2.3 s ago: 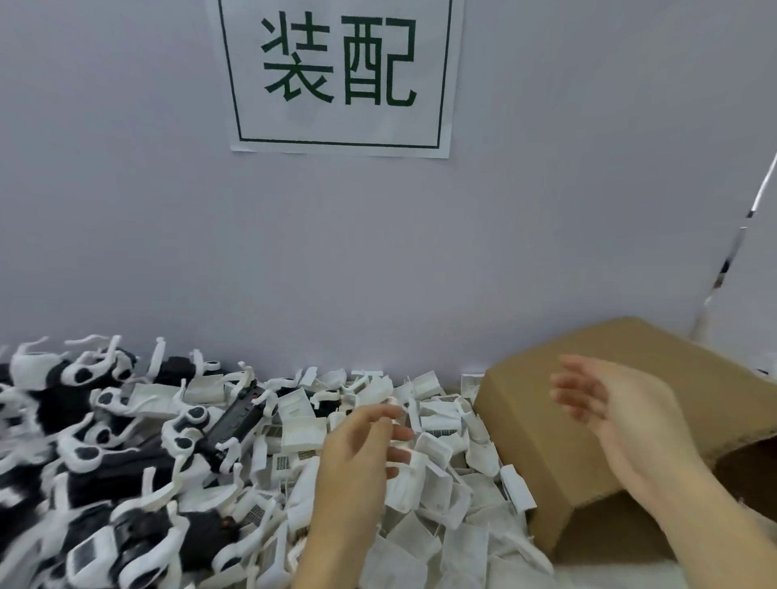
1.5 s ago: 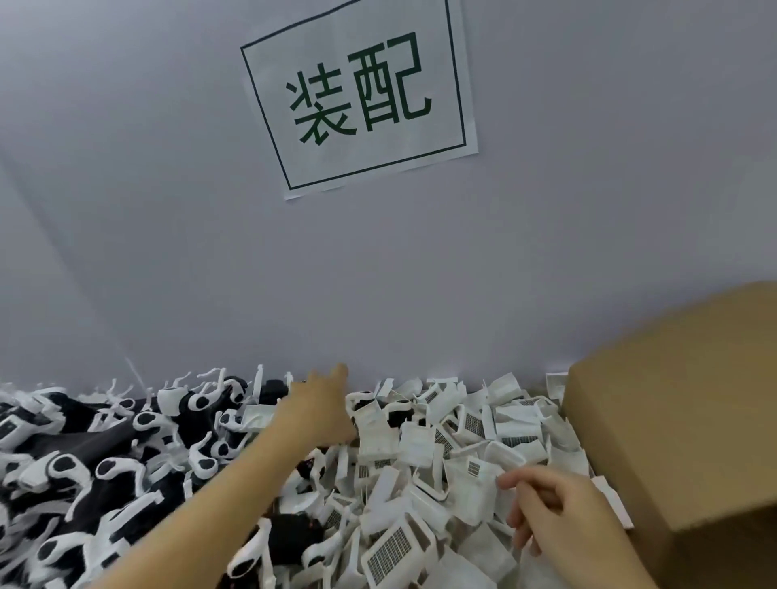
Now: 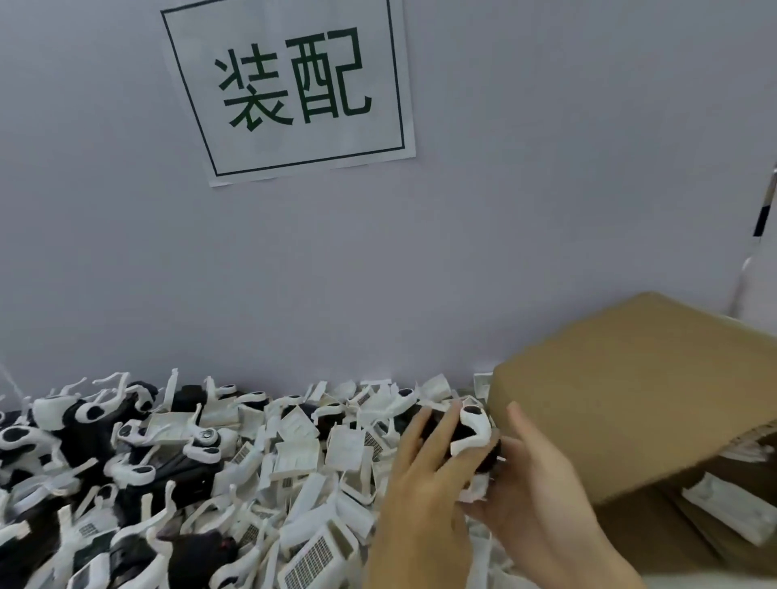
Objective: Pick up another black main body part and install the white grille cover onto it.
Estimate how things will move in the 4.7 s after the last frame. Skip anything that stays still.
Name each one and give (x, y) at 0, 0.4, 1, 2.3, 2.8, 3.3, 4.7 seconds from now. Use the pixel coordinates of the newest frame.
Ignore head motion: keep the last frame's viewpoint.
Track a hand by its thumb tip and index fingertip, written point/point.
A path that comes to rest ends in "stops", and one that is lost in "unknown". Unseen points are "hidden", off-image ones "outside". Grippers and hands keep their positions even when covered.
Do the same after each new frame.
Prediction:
black and white robot dog with grille cover: (452, 437) (469, 422) (394, 434) (388, 420) (407, 422) (409, 421) (360, 438)
left hand: (429, 502)/(491, 427) (482, 511)/(512, 467) (407, 409)/(431, 420) (377, 402)/(416, 403) (414, 408)/(407, 419) (430, 425)/(418, 403) (363, 401)/(375, 409)
right hand: (501, 403)/(440, 424) (487, 426)/(475, 413) (385, 498)/(412, 408) (393, 482)/(437, 397) (429, 449)/(419, 438) (409, 478)/(436, 402) (469, 447)/(443, 434)

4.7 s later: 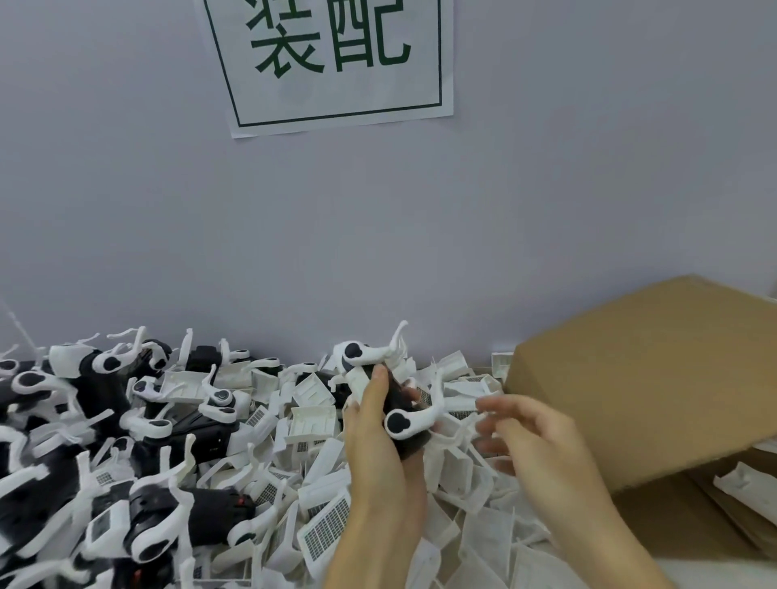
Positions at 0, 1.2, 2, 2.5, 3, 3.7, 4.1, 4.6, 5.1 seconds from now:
black and white robot dog with grille cover: (391, 401) (413, 391) (415, 392) (418, 388) (417, 384) (499, 379) (477, 399) (469, 405) (475, 396)
left hand: (390, 365)/(401, 376) (409, 369)/(446, 368) (408, 371)/(443, 365) (417, 370)/(439, 364) (421, 371)/(417, 365) (462, 380)/(478, 381) (469, 390)/(491, 395) (469, 393)/(483, 401) (462, 399)/(481, 398)
right hand: (497, 420)/(471, 404) (427, 453)/(419, 392) (425, 447)/(421, 384) (427, 443)/(418, 388) (453, 408)/(452, 372) (479, 382)/(483, 394) (465, 406)/(458, 395) (462, 407)/(454, 409) (466, 411)/(463, 414)

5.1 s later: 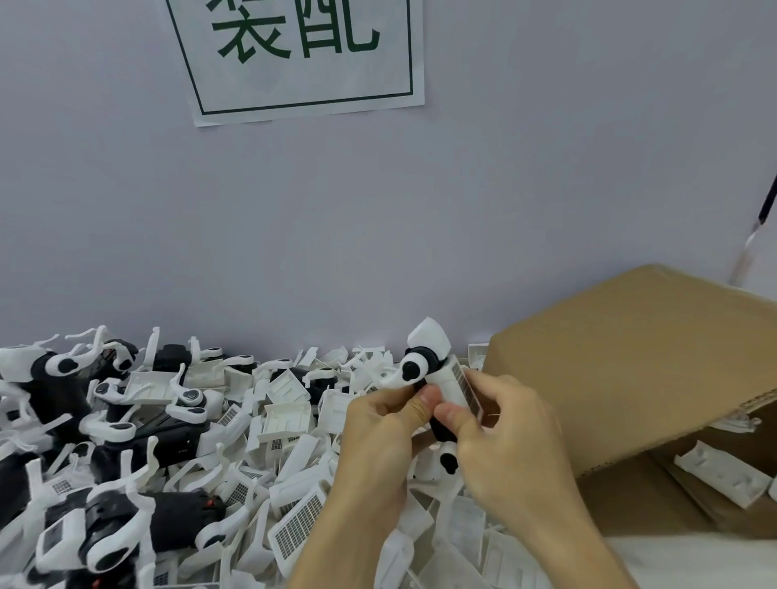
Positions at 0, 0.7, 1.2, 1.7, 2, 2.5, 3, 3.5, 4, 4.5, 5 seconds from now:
black and white robot dog with grille cover: (447, 386) (452, 394) (459, 400) (447, 372) (446, 375) (447, 394) (456, 395) (465, 382) (471, 378) (476, 368) (430, 367)
left hand: (434, 390)/(453, 389) (444, 382)/(462, 386) (440, 378)/(466, 390) (428, 371)/(458, 377) (432, 375)/(467, 390) (439, 364)/(463, 366) (454, 357)/(486, 380) (459, 361)/(481, 363) (475, 393)/(479, 359) (496, 392)/(498, 353) (420, 354)/(443, 358)
right hand: (438, 402)/(434, 405) (454, 387)/(437, 394) (456, 380)/(447, 404) (435, 378)/(436, 391) (440, 379)/(436, 365) (462, 362)/(418, 385) (459, 355)/(425, 389) (481, 360)/(439, 368) (490, 355)/(443, 364) (500, 358)/(464, 362) (437, 374)/(443, 348)

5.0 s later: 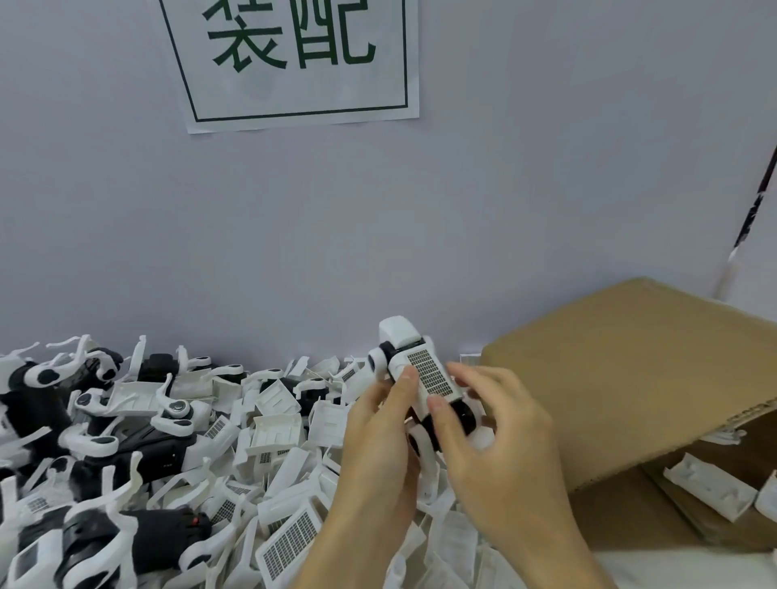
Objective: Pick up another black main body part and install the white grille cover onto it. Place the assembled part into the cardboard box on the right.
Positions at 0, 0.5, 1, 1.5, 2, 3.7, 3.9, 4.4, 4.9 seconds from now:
black and white robot dog with grille cover: (424, 380) (449, 387) (758, 272) hidden hidden hidden hidden hidden hidden
black robot dog body with white legs: (310, 396) (310, 396) (310, 396) (310, 396) (317, 392) (416, 393) (433, 372) (399, 399) (415, 407)
left hand: (414, 366)/(436, 371) (376, 379)/(404, 373) (350, 382)/(373, 371) (339, 416)/(375, 414) (338, 374)/(328, 361) (335, 386)/(370, 394) (369, 408)/(400, 398) (400, 390)/(411, 384) (407, 385)/(425, 392)
right hand: (431, 388)/(437, 361) (461, 403)/(450, 422) (773, 253)/(718, 262) (451, 438)/(424, 443) (431, 476)/(410, 484) (456, 416)/(420, 415) (437, 408)/(437, 392) (388, 468)/(411, 401) (380, 462)/(406, 431)

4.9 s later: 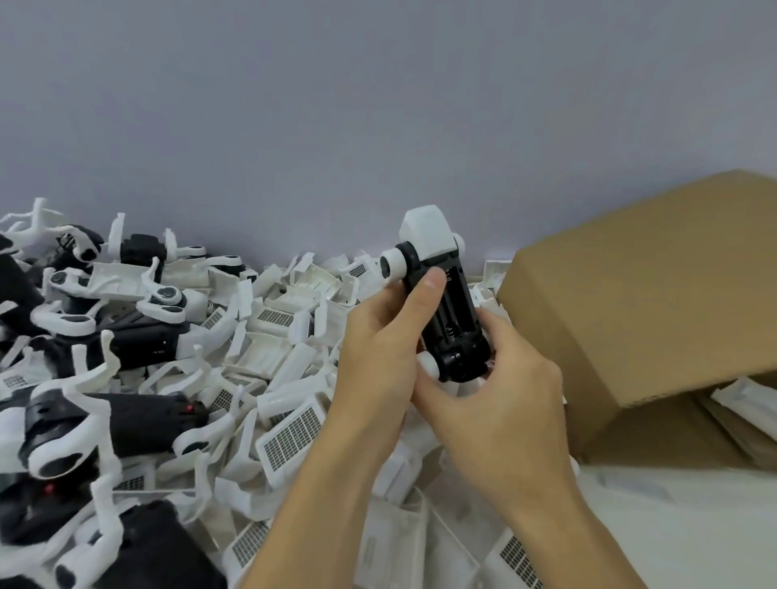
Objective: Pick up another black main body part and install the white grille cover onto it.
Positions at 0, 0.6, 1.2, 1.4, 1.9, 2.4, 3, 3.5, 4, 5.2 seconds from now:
black robot dog body with white legs: hidden hidden hidden hidden (439, 235) (413, 244) hidden hidden hidden hidden
left hand: (437, 274)/(458, 285) (442, 293)/(458, 285) (500, 341)/(509, 327) (523, 347)/(530, 321) (398, 255)/(417, 245) (412, 252)/(408, 261) (401, 266)/(432, 261) (405, 271)/(435, 262) stops
right hand: (401, 360)/(432, 328) (417, 370)/(423, 302) (469, 308)/(516, 260) (481, 303)/(528, 268) (540, 291)/(503, 274) (444, 367)/(413, 339) (429, 332)/(435, 301) (439, 361)/(434, 305) (436, 345)/(436, 303) (430, 343)/(436, 302)

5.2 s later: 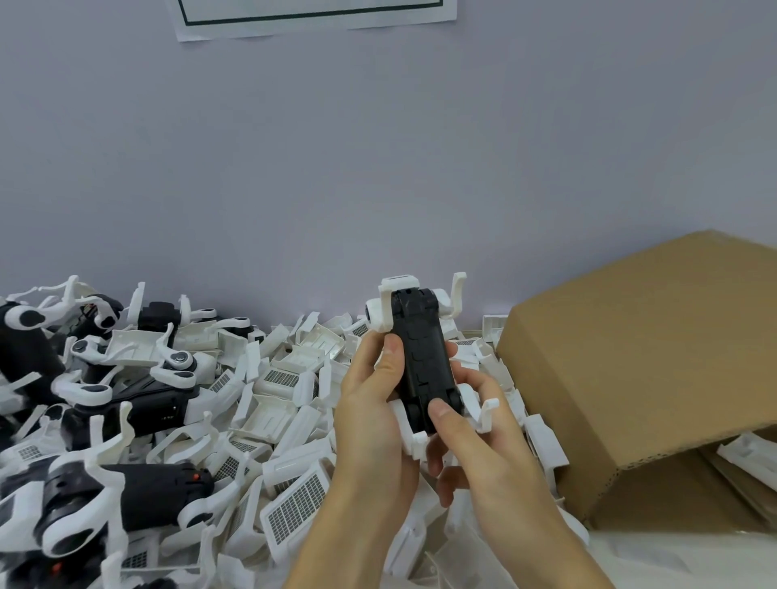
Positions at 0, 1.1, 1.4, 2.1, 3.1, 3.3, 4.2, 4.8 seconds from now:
black robot dog body with white legs: (422, 356) (401, 351) (376, 351) (359, 336) (409, 349) (426, 356) (462, 362) (481, 368)
white grille cover: hidden hidden hidden (446, 401) (475, 375) (475, 376) (492, 378) (491, 379)
left hand: (405, 340)/(432, 328) (401, 328)/(443, 340) (414, 320)/(410, 330) (384, 326)/(353, 316) (432, 352)/(401, 329) (448, 363)/(423, 339) (457, 343)/(497, 329) (458, 351)/(500, 333)
right hand: (429, 408)/(433, 368) (463, 375)/(452, 345) (454, 390)/(462, 348) (441, 428)/(448, 415) (485, 380)/(481, 353) (475, 404)/(467, 353) (491, 356)/(491, 359) (489, 358)/(494, 356)

